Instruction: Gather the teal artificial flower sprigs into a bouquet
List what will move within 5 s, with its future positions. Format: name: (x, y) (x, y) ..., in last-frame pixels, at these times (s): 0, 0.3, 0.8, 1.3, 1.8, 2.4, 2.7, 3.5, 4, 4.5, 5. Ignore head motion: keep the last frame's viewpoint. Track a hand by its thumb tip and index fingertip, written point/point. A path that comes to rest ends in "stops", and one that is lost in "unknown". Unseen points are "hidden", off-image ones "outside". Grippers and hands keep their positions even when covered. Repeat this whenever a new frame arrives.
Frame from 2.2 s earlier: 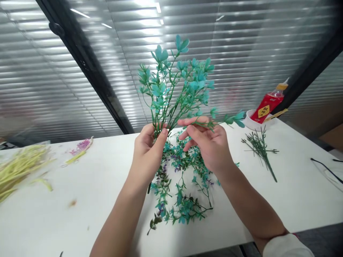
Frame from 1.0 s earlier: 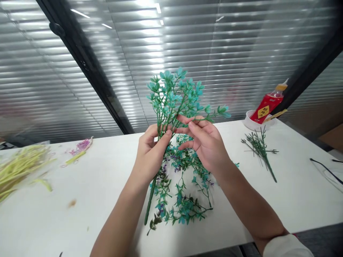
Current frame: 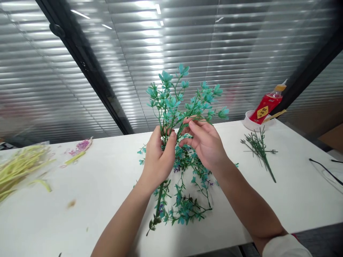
teal artificial flower bouquet: (171, 123) (175, 128) (178, 136) (182, 146) (179, 136) (165, 148) (170, 152) (181, 130) (182, 131) (180, 133) (179, 126)
teal flower sprig: (209, 116) (205, 115) (199, 116) (198, 118) (185, 137) (181, 133) (175, 129) (208, 119) (207, 110) (208, 111) hidden
left hand: (173, 132)/(174, 134) (178, 136)/(158, 120) (174, 135)/(178, 124) (171, 130)/(163, 131) (176, 123)/(180, 126) (165, 130)/(170, 128) (167, 128)/(166, 129) (178, 138)/(177, 145) (182, 135)/(181, 144) (182, 136)/(180, 146) (177, 133)/(176, 141)
right hand: (188, 121)/(187, 122) (182, 121)/(184, 122) (179, 124)/(181, 125) (179, 125)/(180, 128) (178, 139)/(172, 141) (166, 148)/(164, 147) (163, 146)/(165, 144) (186, 121)/(185, 122) (188, 117)/(192, 114) (186, 119)/(190, 118) (187, 122)/(188, 113)

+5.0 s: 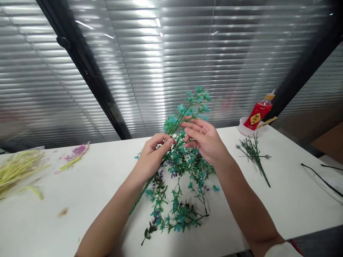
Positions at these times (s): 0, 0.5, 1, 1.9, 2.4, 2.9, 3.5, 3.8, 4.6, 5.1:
teal artificial flower bouquet: (176, 132) (155, 123) (157, 126) (163, 123) (154, 120) (158, 127) (165, 128) (163, 124) (153, 118) (162, 123)
teal flower sprig: hidden hidden (188, 149) (196, 123) (191, 132) (192, 127) (201, 112) (226, 109) (182, 128) (195, 117)
left hand: (174, 139)/(173, 146) (153, 131)/(153, 135) (156, 132)/(156, 137) (158, 127)/(159, 130) (156, 124)/(154, 126) (171, 134)/(158, 123) (174, 137)/(176, 138) (183, 155)/(174, 131) (182, 151)/(161, 122) (164, 129)/(155, 122)
right hand: (184, 128)/(184, 120) (193, 130)/(190, 129) (180, 144)/(180, 139) (204, 120)/(196, 113) (195, 136)/(186, 127) (188, 134)/(186, 123) (193, 122)/(198, 105) (207, 115)/(216, 101) (178, 143)/(177, 132) (186, 122)/(185, 122)

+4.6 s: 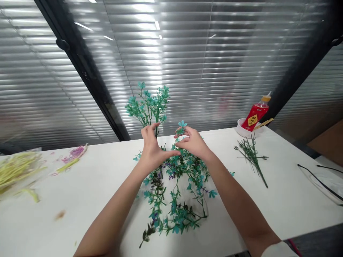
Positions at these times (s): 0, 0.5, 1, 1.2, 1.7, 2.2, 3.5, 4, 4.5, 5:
teal artificial flower bouquet: (152, 120) (161, 125) (168, 127) (168, 126) (169, 124) (167, 125) (167, 123) (157, 123) (158, 124) (167, 125)
teal flower sprig: (181, 130) (193, 119) (188, 120) (193, 123) (195, 128) (193, 123) hidden hidden hidden hidden
teal flower sprig: hidden hidden hidden hidden hidden hidden hidden (195, 162) (196, 155) (196, 123)
left hand: (181, 152)/(160, 124) (163, 131)/(154, 124) (166, 131)/(161, 132) (166, 131)/(160, 132) (173, 139)/(163, 135) (171, 140)/(162, 138) (168, 136)/(161, 136) (158, 129)/(153, 128) (156, 128)/(155, 130) (167, 135)/(163, 135)
right hand: (176, 144)/(176, 134) (185, 124)/(183, 124) (182, 128)/(179, 130) (178, 132)/(179, 126) (177, 131)/(179, 124) (175, 132)/(181, 126) (172, 134)/(179, 129) (191, 165)/(192, 161) (189, 153)/(191, 154) (178, 137)/(179, 134)

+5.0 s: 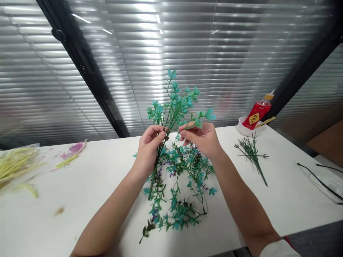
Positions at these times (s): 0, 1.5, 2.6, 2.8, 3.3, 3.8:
teal artificial flower bouquet: (168, 121) (168, 123) (170, 121) (173, 121) (181, 126) (172, 128)
left hand: (168, 132)/(164, 131) (170, 140)/(172, 141) (169, 141)/(172, 137) (168, 140)/(173, 136) (174, 142)/(171, 144) (166, 137)/(167, 141)
right hand: (179, 134)/(181, 131) (177, 135)/(182, 134) (170, 141)/(173, 136) (170, 140)/(172, 131) (175, 131)/(179, 131) (174, 134)/(176, 127)

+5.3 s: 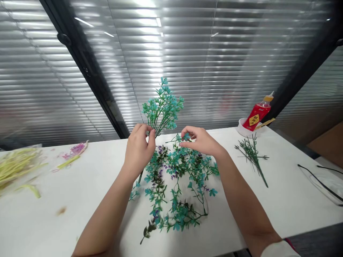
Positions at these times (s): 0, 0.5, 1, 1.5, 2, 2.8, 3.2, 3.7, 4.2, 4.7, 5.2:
teal artificial flower bouquet: (158, 121) (165, 124) (173, 124) (167, 120) (169, 117) (177, 119) (176, 119) (176, 119) (175, 120) (166, 119) (169, 121)
teal flower sprig: (181, 138) (191, 129) (192, 128) (187, 118) (186, 120) hidden hidden hidden hidden hidden hidden
left hand: (153, 131)/(153, 135) (159, 132)/(159, 137) (168, 136)/(167, 141) (161, 132)/(162, 137) (164, 138)/(165, 140) (172, 143)/(174, 144) (172, 142)/(174, 144) (172, 143)/(174, 145) (170, 140)/(171, 143) (160, 134)/(162, 137) (163, 133)/(163, 137)
right hand: (180, 145)/(182, 140) (185, 132)/(193, 130) (183, 131)/(190, 129) (183, 129)/(193, 116) (168, 141)/(169, 139) (179, 133)/(182, 136) (176, 135)/(179, 137) (174, 136)/(176, 140) (173, 139)/(175, 133) (173, 142)/(177, 139) (172, 142)/(176, 139)

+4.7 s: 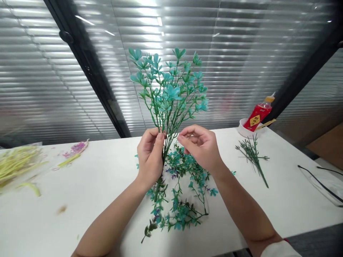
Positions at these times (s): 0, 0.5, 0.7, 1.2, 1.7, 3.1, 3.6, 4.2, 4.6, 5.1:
teal artificial flower bouquet: (168, 119) (172, 120) (172, 120) (172, 135) (177, 147) (170, 140) (145, 115) (149, 117) (151, 119) (157, 124)
teal flower sprig: hidden hidden hidden hidden hidden hidden (211, 166) (211, 166) (212, 164) (220, 167)
left hand: (163, 133)/(164, 137) (166, 132)/(165, 136) (166, 133)/(165, 136) (168, 133)/(166, 138) (182, 146)/(181, 147) (175, 139)/(173, 144) (157, 132)/(156, 129) (158, 132)/(158, 130) (160, 132)/(160, 131) (168, 136)/(166, 137)
right hand: (175, 141)/(180, 138) (174, 141)/(178, 138) (174, 141)/(180, 139) (179, 137)/(183, 139) (180, 137)/(183, 140) (170, 147)/(167, 137) (193, 147)/(188, 148) (200, 155)/(197, 153) (199, 145)/(200, 147) (201, 134)/(202, 137)

